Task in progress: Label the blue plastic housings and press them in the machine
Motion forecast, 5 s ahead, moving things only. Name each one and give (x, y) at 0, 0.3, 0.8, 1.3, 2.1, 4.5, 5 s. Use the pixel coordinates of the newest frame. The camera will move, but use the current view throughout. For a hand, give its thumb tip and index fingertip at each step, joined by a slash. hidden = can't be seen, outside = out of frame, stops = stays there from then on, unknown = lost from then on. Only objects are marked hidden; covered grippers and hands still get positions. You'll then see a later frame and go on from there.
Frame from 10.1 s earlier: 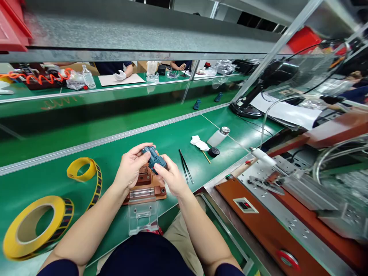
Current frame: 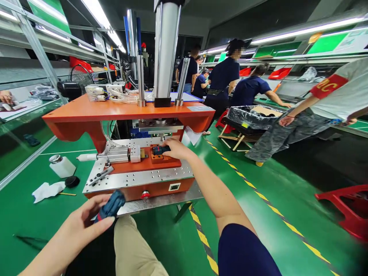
blue plastic housing: (112, 206) (160, 149) (161, 149) (163, 149) (168, 149) hidden hidden
blue plastic housing: (160, 150) (193, 149) (211, 165) (209, 166) (204, 159) hidden hidden
left hand: (114, 219)/(113, 201) (159, 155)/(159, 145) (161, 149)/(160, 146) (164, 149)/(163, 146) (166, 161)/(163, 145) unknown
right hand: (163, 154)/(161, 148) (191, 157)/(194, 148) (209, 173)/(212, 166) (208, 172)/(209, 167) (205, 166)/(203, 168) outside outside

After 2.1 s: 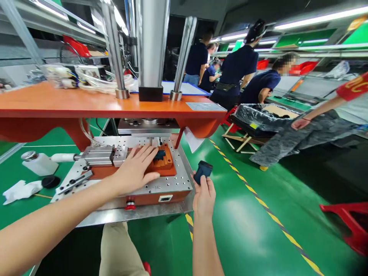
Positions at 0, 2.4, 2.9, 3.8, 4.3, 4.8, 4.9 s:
right hand: (203, 177)/(201, 177) outside outside unknown

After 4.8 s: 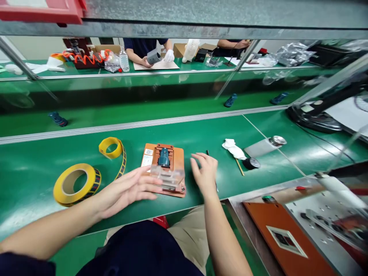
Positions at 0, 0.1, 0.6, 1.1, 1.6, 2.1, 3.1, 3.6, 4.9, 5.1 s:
black tweezers: (209, 161) (206, 159) (210, 162) (211, 151) (155, 137) (138, 135) (186, 140) (186, 141) (200, 160) (204, 164)
clear hinged jig lid: (167, 178) (165, 171) (163, 173) (163, 173) (163, 173) (163, 173) (163, 173) (163, 173) (160, 211) (159, 207)
left hand: (137, 179)/(153, 173) (148, 164)/(157, 161) (117, 151)/(123, 142) (121, 147)/(121, 144) (110, 152)/(108, 152) (113, 153)/(112, 153) (160, 196)/(164, 181) (159, 194)/(164, 180) (154, 217)/(161, 223) (154, 223)/(161, 217)
right hand: (186, 158)/(186, 152) (198, 163)/(197, 160) (212, 174)/(213, 171) (209, 159)/(205, 154) (139, 141)/(143, 138) (125, 142)/(132, 140) (174, 146)/(175, 147) (174, 147)/(175, 148) (198, 166)/(202, 160) (183, 167)/(180, 158)

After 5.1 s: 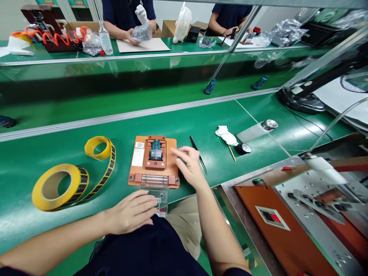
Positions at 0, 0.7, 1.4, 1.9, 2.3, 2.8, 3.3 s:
blue plastic housing: (156, 150) (155, 149) (165, 146) (179, 156) (168, 158) (174, 156) (205, 163)
left hand: (149, 218)/(157, 212) (149, 213)/(156, 211) (166, 134)/(167, 127) (183, 145)/(182, 134) (176, 141)/(170, 149) (180, 139)/(177, 142) (211, 177)/(200, 149)
right hand: (177, 159)/(174, 150) (161, 157)/(153, 155) (164, 163)/(172, 145) (189, 152)/(181, 160) (179, 160)/(170, 167) (170, 172)/(177, 149) (201, 178)/(219, 163)

